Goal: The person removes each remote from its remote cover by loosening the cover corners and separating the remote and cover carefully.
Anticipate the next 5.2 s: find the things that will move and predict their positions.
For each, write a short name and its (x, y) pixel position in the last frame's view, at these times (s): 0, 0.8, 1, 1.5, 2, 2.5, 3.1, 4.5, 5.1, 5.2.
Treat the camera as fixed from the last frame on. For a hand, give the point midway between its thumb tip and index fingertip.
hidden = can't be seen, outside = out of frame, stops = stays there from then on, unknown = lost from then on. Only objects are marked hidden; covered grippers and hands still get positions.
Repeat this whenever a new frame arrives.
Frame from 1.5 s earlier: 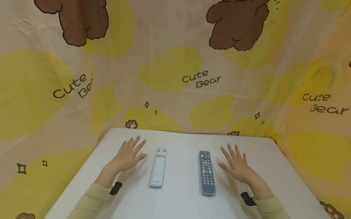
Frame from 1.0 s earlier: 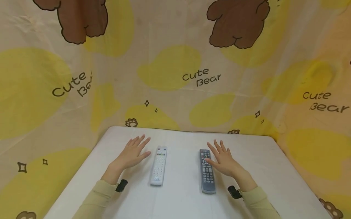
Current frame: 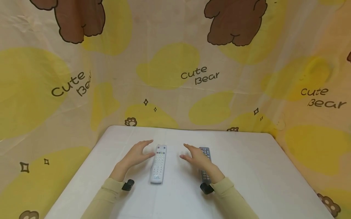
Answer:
white remote control: (159, 164) (159, 164) (159, 164) (159, 163) (158, 164) (159, 162) (159, 154) (157, 144) (158, 149) (158, 151)
translucent silicone remote cover: (159, 164) (159, 164) (159, 164) (159, 164) (159, 164) (159, 162) (159, 154) (157, 145) (158, 150) (158, 151)
left hand: (152, 147) (153, 154) (153, 156) (154, 158) (153, 158) (153, 155) (153, 150) (151, 145) (151, 148) (151, 150)
right hand: (180, 151) (166, 154) (164, 156) (163, 158) (162, 158) (163, 155) (163, 150) (161, 145) (162, 149) (162, 150)

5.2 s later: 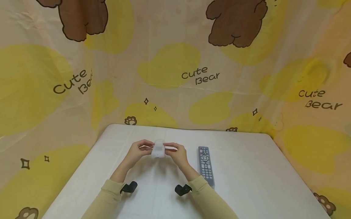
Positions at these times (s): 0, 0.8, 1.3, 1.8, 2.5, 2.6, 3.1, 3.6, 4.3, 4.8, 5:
white remote control: (159, 149) (158, 156) (158, 159) (158, 161) (157, 163) (157, 163) (157, 163) (158, 163) (158, 163) (158, 161) (158, 160)
translucent silicone remote cover: (159, 150) (157, 158) (158, 161) (157, 163) (157, 165) (157, 164) (157, 165) (157, 165) (158, 165) (157, 163) (157, 161)
left hand: (151, 148) (151, 151) (151, 154) (152, 157) (151, 159) (151, 158) (152, 152) (154, 145) (155, 144) (155, 141) (155, 139)
right hand: (163, 149) (161, 152) (161, 155) (161, 157) (160, 158) (160, 158) (160, 158) (160, 158) (161, 159) (161, 155) (162, 152)

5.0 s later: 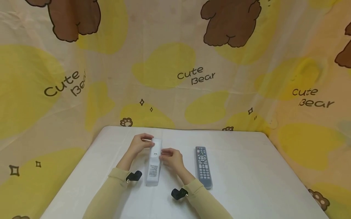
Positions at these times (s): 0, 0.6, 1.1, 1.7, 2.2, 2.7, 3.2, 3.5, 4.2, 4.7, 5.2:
right hand: (158, 154) (158, 148) (160, 142) (158, 140) (158, 140) (159, 141) (160, 141) stops

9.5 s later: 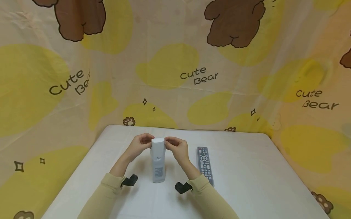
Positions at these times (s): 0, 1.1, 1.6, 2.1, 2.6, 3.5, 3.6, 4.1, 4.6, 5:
translucent silicone remote cover: (159, 163) (158, 167) (158, 168) (158, 170) (158, 172) (159, 173) stops
left hand: (153, 141) (150, 147) (149, 151) (149, 155) (150, 159) (151, 163) (150, 164) (150, 166) stops
right hand: (163, 141) (163, 146) (164, 151) (164, 154) (164, 159) (165, 164) (164, 164) (164, 167) stops

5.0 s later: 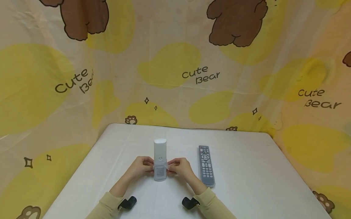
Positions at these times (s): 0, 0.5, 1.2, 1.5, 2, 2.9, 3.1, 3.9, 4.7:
white remote control: (160, 159) (160, 159) (160, 159) (160, 159) (160, 158) (163, 150) stops
translucent silicone remote cover: (160, 172) (160, 172) (160, 172) (160, 171) (160, 171) (160, 161) stops
left hand: (153, 166) (153, 166) (153, 166) (153, 166) (153, 165) (153, 154) (152, 153) (150, 154) (151, 156)
right hand: (166, 167) (166, 167) (165, 153) (164, 143) (161, 141) (167, 137) (167, 137) stops

